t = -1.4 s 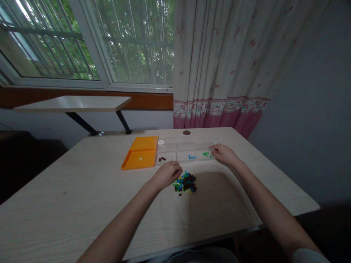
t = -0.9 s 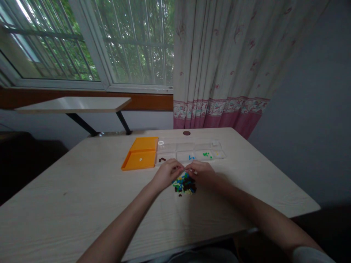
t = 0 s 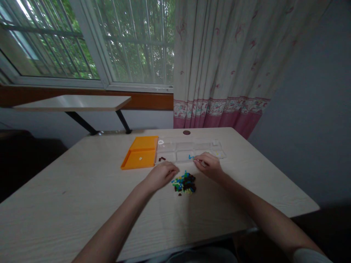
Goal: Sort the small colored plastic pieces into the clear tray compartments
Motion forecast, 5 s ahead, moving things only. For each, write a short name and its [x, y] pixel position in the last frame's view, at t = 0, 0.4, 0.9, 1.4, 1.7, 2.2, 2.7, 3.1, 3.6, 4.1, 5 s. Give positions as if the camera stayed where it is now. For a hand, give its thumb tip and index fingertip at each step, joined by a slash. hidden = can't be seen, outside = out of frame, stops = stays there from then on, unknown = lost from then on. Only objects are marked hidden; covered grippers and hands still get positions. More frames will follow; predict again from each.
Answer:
small green plastic piece: [194, 159] [197, 159] [206, 152] hidden hidden hidden hidden hidden hidden hidden hidden
small blue plastic piece: hidden hidden hidden hidden hidden [182, 172] [193, 156] [193, 157] hidden hidden hidden
left hand: [177, 172]/[179, 173] [169, 179]/[172, 182] [169, 181]/[173, 184] [171, 180]/[173, 183] [174, 174]/[176, 176] [182, 173]/[182, 174] [175, 175]/[184, 177] [174, 175]/[183, 176] [174, 172]/[179, 174] [173, 176]/[180, 178] [183, 172]/[183, 175]
right hand: [195, 161]/[193, 161] [197, 159]/[195, 159] [207, 152]/[206, 152] [199, 160]/[197, 160] [191, 168]/[189, 168] [185, 175]/[184, 174] [195, 158]/[193, 157] [196, 154]/[195, 153] [195, 157]/[192, 157] [189, 176]/[184, 174] [186, 175]/[185, 172]

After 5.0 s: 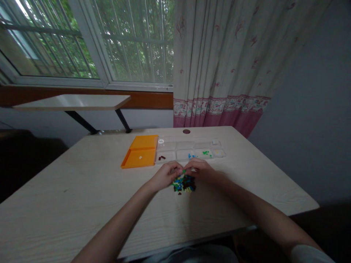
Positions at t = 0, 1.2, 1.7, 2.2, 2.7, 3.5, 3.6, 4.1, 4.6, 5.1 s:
small green plastic piece: [184, 171] [197, 155] [203, 151] hidden hidden hidden hidden hidden hidden hidden
small blue plastic piece: hidden hidden hidden [177, 173] [182, 172] [197, 153] [196, 153] [193, 154] hidden hidden
left hand: [183, 171]/[183, 173] [171, 173]/[178, 173] [171, 174]/[176, 173] [175, 171]/[177, 173] [179, 172]/[181, 173] [174, 170]/[173, 174] [174, 170]/[172, 174] [174, 171]/[173, 174] [173, 171]/[172, 175] [173, 172]/[176, 173]
right hand: [186, 174]/[185, 170] [198, 157]/[196, 155] [205, 152]/[203, 151] [198, 158]/[195, 157] [185, 173]/[183, 173] [200, 154]/[197, 154] [200, 154]/[197, 153] [196, 153]/[194, 152] [198, 170]/[195, 171] [192, 174]/[189, 174]

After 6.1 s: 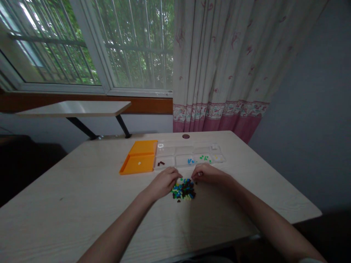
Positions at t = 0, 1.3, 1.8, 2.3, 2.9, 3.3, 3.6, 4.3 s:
small dark brown plastic piece: hidden [175, 166] [170, 161] [166, 164] hidden hidden hidden hidden
small dark brown plastic piece: [196, 183] [196, 183] [196, 184] [194, 177] [184, 173] [184, 174] [177, 167] [171, 162]
left hand: [176, 179]/[183, 178] [173, 168]/[173, 168] [167, 164]/[168, 164] [162, 161]/[162, 161] [182, 175]/[183, 174] [182, 176]/[183, 175] [175, 169]/[177, 167] [169, 163]/[170, 162]
right hand: [195, 179]/[193, 180] [196, 180]/[195, 180] [199, 184]/[196, 184] [195, 176]/[195, 178] [185, 172]/[185, 176] [185, 173]/[184, 176] [190, 175]/[189, 177] [194, 180]/[191, 181]

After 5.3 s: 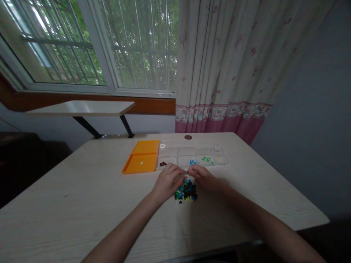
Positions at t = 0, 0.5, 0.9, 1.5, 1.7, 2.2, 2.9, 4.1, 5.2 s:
small dark brown plastic piece: [187, 172] [185, 173] [176, 166] [165, 159] hidden hidden hidden hidden hidden
small dark brown plastic piece: hidden hidden hidden [190, 181] [189, 178] [187, 176] [181, 169] hidden hidden
left hand: [184, 177]/[186, 174] [185, 176]/[186, 175] [174, 168]/[175, 167] [164, 161]/[164, 160] [161, 161]/[162, 161] [182, 178]/[184, 175] [177, 171]/[179, 170] [176, 172]/[177, 172] [184, 178]/[185, 177]
right hand: [189, 171]/[191, 176] [188, 173]/[188, 179] [192, 181]/[192, 180] [191, 181]/[192, 181] [190, 177]/[192, 179] [190, 177]/[190, 177] [190, 176]/[190, 176] [191, 177]/[189, 176] [188, 178]/[186, 176]

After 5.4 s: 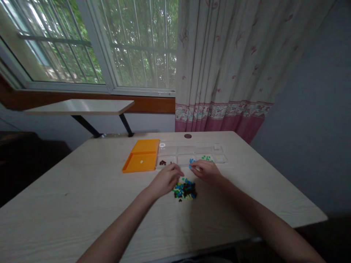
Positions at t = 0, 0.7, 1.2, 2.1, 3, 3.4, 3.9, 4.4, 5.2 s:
small blue plastic piece: [190, 167] [195, 159] [194, 160] hidden hidden hidden hidden hidden hidden
small green plastic piece: hidden hidden hidden [184, 172] [204, 154] hidden hidden hidden hidden
left hand: [177, 177]/[185, 176] [176, 177]/[178, 178] [179, 173]/[179, 175] [183, 171]/[183, 175] [167, 184]/[170, 187] [177, 172]/[178, 174] [182, 176]/[182, 176] [183, 175]/[183, 175] [179, 172]/[180, 173]
right hand: [192, 169]/[190, 167] [198, 161]/[195, 159] [196, 162]/[194, 159] [185, 175]/[185, 173] [205, 157]/[203, 155] [200, 162]/[198, 162] [186, 178]/[186, 178] [188, 175]/[186, 176] [189, 177]/[188, 177]

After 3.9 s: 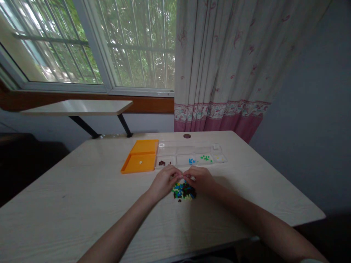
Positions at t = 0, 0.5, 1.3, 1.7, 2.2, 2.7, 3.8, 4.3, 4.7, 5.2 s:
small yellow plastic piece: [183, 176] [184, 174] [180, 171] [176, 168] hidden hidden [144, 162] [144, 162] [144, 162] hidden
small dark brown plastic piece: hidden hidden hidden hidden hidden [192, 181] [185, 176] [185, 173] [177, 166] [168, 158]
left hand: [182, 176]/[181, 177] [182, 175]/[182, 176] [179, 172]/[179, 173] [174, 170]/[176, 170] [153, 159]/[154, 160] unknown
right hand: [185, 178]/[185, 178] [187, 176]/[186, 176] [189, 177]/[188, 177] [196, 187]/[190, 184] [194, 186]/[191, 183] [193, 183]/[192, 181] [186, 178]/[184, 176] [187, 177]/[186, 174] [192, 178]/[191, 179] [191, 180]/[189, 181]

